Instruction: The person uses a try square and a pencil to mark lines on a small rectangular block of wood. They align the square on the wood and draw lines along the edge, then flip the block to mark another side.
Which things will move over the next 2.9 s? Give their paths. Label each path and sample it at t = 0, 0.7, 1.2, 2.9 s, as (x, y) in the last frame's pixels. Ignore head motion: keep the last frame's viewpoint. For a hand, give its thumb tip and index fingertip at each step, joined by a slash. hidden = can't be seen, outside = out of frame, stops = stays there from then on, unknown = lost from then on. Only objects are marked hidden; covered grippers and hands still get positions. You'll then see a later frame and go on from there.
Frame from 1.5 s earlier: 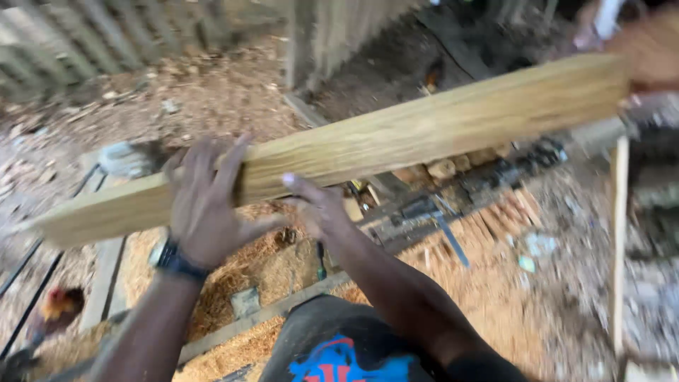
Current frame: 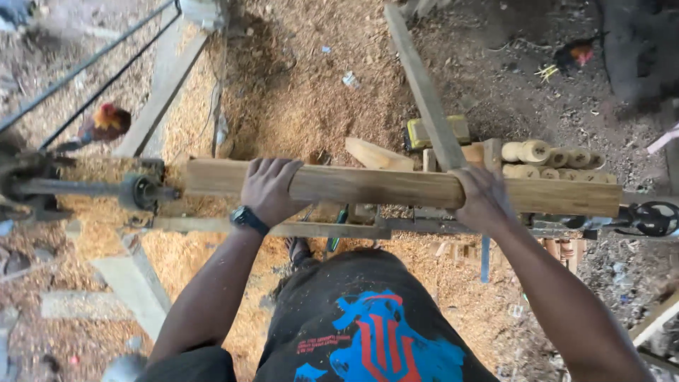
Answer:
long wooden beam: (401, 188) (367, 200) (358, 200) (356, 195)
left hand: (310, 207)/(302, 164) (294, 214)/(287, 182) (279, 220)/(279, 167) (286, 187)/(289, 174)
right hand: (447, 213)/(447, 176) (438, 224)/(432, 186) (439, 224)/(433, 188) (471, 150)/(470, 141)

